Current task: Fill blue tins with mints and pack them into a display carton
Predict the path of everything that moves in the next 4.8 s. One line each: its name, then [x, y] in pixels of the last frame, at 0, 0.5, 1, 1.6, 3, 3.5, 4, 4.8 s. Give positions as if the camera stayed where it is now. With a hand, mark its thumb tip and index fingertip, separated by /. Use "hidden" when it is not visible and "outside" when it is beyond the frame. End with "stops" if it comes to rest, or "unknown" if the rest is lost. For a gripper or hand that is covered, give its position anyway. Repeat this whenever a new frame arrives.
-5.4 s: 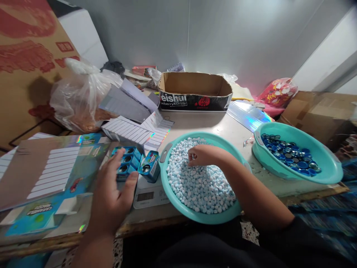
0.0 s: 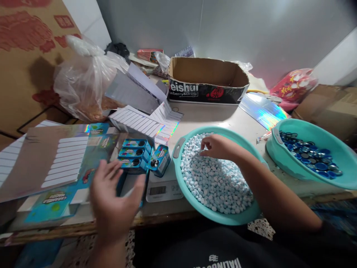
blue mint tin: [159, 159] [176, 145] [161, 141] [165, 138] [161, 159] [161, 159] [161, 159] [143, 181]
left hand: [152, 174]/[116, 156] [176, 157]/[188, 141] [173, 155]/[186, 143] [176, 154]/[191, 145] unknown
right hand: [201, 154]/[203, 152] [200, 136]/[203, 140] [202, 136]/[203, 141] [200, 142]/[199, 144] [202, 166]/[201, 162] [205, 168]/[205, 166] stops

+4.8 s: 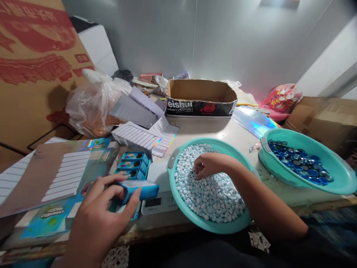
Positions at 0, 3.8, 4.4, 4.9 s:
blue mint tin: [138, 191] [127, 183] stops
left hand: [136, 188]/[125, 199] [184, 186]/[171, 167] [204, 160]/[199, 152] [202, 161]/[198, 153]
right hand: [198, 180]/[198, 176] [200, 175]/[192, 144] [209, 203]/[205, 159] [208, 187]/[203, 167]

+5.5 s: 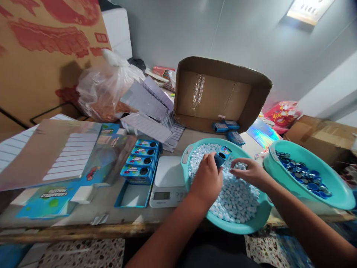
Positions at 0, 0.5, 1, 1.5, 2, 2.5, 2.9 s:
blue mint tin: [222, 156] [221, 158] [225, 164] stops
left hand: [221, 169]/[218, 155] [221, 166]/[215, 154] [226, 169]/[223, 157] [224, 170]/[224, 158] [224, 169]/[223, 157] [223, 170]/[221, 157] [230, 168]/[224, 154]
right hand: [229, 172]/[231, 170] [242, 144]/[243, 145] [250, 134]/[250, 139] [244, 132]/[243, 138] [243, 134]/[243, 141] [238, 139]/[240, 140] [249, 133]/[240, 144]

